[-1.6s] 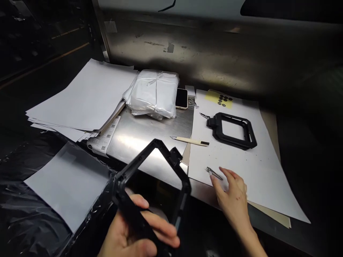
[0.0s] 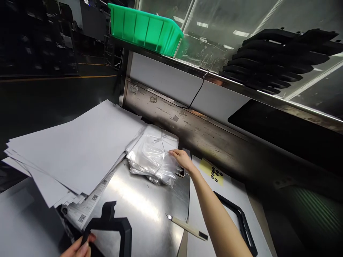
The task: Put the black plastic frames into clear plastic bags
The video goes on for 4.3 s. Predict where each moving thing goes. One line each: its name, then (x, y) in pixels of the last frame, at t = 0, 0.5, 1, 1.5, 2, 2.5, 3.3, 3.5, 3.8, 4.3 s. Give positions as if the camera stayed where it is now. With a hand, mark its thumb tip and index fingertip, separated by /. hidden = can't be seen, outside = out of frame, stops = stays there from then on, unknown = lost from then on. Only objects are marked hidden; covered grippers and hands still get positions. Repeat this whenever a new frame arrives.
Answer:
clear plastic bag: (158, 153) (156, 161) (176, 182) hidden hidden hidden hidden hidden hidden hidden
right hand: (168, 152)/(168, 151) (164, 165)/(165, 165) (201, 194)/(200, 202) outside outside outside outside outside outside unknown

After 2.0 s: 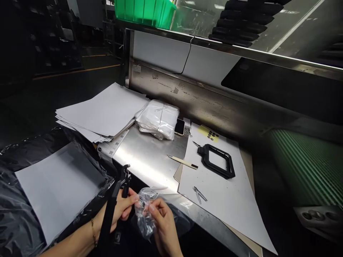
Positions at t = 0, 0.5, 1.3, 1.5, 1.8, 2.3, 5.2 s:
black plastic frame: (114, 211) (92, 217) (130, 228) (135, 224) (138, 231) (128, 251) hidden
clear plastic bag: (155, 211) (150, 208) (170, 210) (170, 217) (171, 221) (156, 234) hidden
black plastic frame: (218, 159) (218, 159) (218, 159) (218, 159) (218, 159) (218, 159) (224, 156)
left hand: (140, 192)/(136, 201) (124, 195)/(123, 201) (138, 215)/(143, 199) (134, 220)/(137, 191) (136, 214)/(136, 216) (122, 212)/(115, 227) unknown
right hand: (152, 202)/(153, 210) (174, 201)/(175, 213) (154, 224)/(145, 223) (151, 229)/(142, 218) (145, 237)/(137, 232) outside (218, 162)/(221, 160)

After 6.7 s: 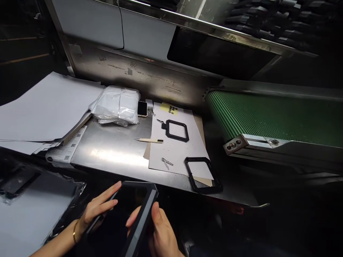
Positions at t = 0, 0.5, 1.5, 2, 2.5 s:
metal nail clipper: (167, 163) (167, 163) hidden hidden (144, 245)
black plastic frame: (124, 218) (117, 205) (120, 196) (120, 198) (123, 199)
left hand: (108, 208)/(118, 202) (114, 225)/(125, 209) (130, 237)/(140, 221) (131, 231)/(142, 221) (128, 236)/(142, 228)
right hand: (158, 199)/(127, 226) (162, 177)/(150, 194) unknown

